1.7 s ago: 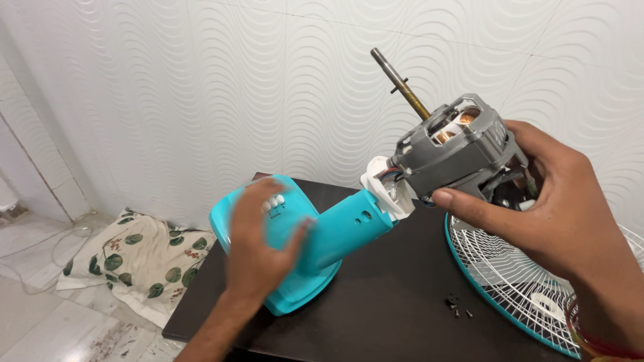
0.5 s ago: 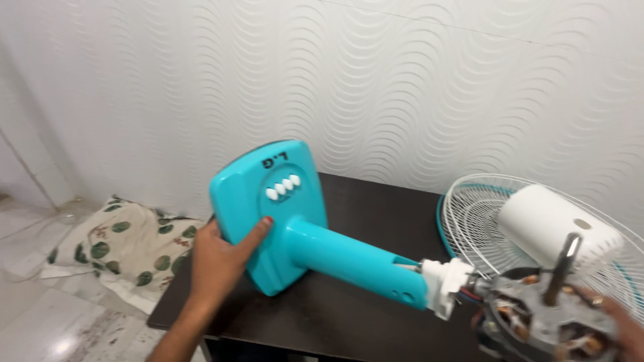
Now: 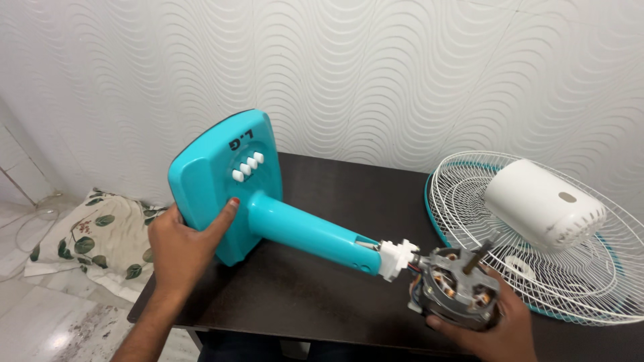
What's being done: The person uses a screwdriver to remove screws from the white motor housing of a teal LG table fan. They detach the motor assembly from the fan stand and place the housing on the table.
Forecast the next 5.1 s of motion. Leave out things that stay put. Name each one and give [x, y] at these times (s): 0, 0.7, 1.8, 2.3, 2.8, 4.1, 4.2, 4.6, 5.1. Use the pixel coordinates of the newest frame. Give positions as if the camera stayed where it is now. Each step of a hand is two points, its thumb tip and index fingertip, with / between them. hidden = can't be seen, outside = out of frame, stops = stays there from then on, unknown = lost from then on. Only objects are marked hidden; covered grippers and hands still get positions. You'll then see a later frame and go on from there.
teal fan stand with attached motor: [292, 228] [285, 226] [281, 223] [283, 221] [278, 217] [309, 239] [309, 239] [310, 234] [305, 230]
green screwdriver: hidden hidden hidden hidden [435, 226] [430, 222] [432, 223] [421, 223] hidden
left hand: [234, 203]/[215, 216] [228, 208]/[205, 219] [244, 231]/[211, 238] [245, 240]/[204, 193] [193, 155]/[222, 136] [218, 200]/[236, 197] [219, 202]/[235, 198] [215, 197]/[235, 199] [202, 185]/[234, 196]
right hand: [434, 320]/[459, 268] [413, 307]/[429, 260] [406, 248]/[427, 226] [407, 231]/[422, 211] [405, 229]/[425, 208] [408, 221]/[430, 197] [411, 224]/[434, 200] [399, 225]/[403, 211] [389, 224]/[403, 205]

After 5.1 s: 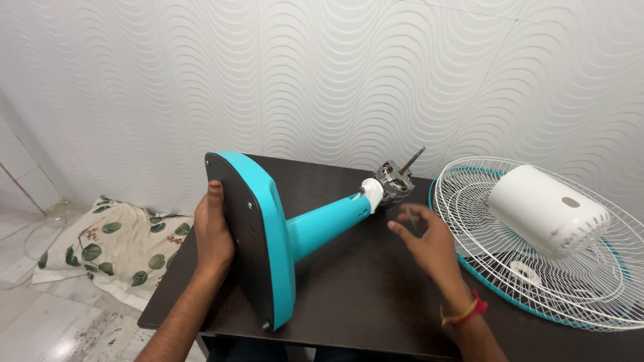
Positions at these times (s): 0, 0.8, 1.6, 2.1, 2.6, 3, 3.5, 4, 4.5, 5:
teal fan stand with attached motor: [310, 229] [289, 215] [294, 200] [299, 193] [296, 190] [306, 174] stops
green screwdriver: hidden hidden [429, 247] [433, 253] [437, 258] [413, 218] [400, 194] [388, 198] [383, 207] [383, 209]
left hand: [210, 184]/[240, 196] [210, 153]/[240, 160] [260, 156]/[263, 166] [261, 157]/[264, 163] [229, 137]/[243, 154] [318, 153]/[312, 154] [382, 187]/[385, 193] [375, 201]/[380, 209] [371, 215]/[379, 214] [372, 220]/[378, 219]
right hand: [392, 226]/[406, 207] [383, 212]/[405, 187] [394, 253]/[431, 279] [397, 253]/[433, 292] [419, 247]/[450, 270] [419, 230]/[411, 220] [399, 190]/[392, 190] [388, 202]/[388, 178] [383, 217]/[382, 195] [390, 206]/[391, 191]

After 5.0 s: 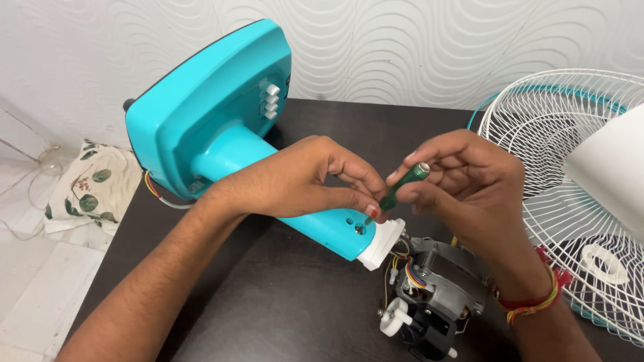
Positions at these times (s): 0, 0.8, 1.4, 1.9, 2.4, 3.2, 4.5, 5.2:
right hand: [407, 189]/[411, 161] [419, 175]/[425, 171] [418, 184]/[428, 176] [410, 184]/[418, 170] [407, 181]/[418, 173] [404, 186]/[413, 175] [397, 196]/[400, 160] [403, 188]/[417, 180]

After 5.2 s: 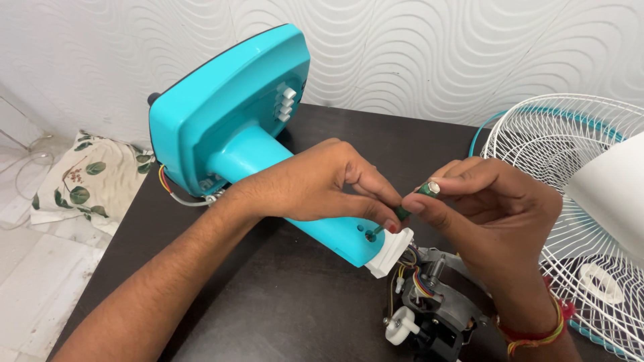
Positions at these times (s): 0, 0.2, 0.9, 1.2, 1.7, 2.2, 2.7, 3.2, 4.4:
left hand: [390, 228]/[401, 220] [389, 229]/[401, 221] [393, 232]/[400, 214] [395, 221]/[406, 212] [394, 222]/[405, 213] [396, 221]/[407, 213] [392, 223]/[410, 210] [392, 223]/[412, 213] [396, 227]/[403, 216]
right hand: [418, 200]/[433, 193] [417, 200]/[432, 195] [428, 194]/[423, 165] [426, 195]/[428, 170] [423, 192]/[433, 178] [418, 206]/[431, 182] [416, 208]/[437, 189] [421, 195]/[439, 180] [423, 188]/[434, 164]

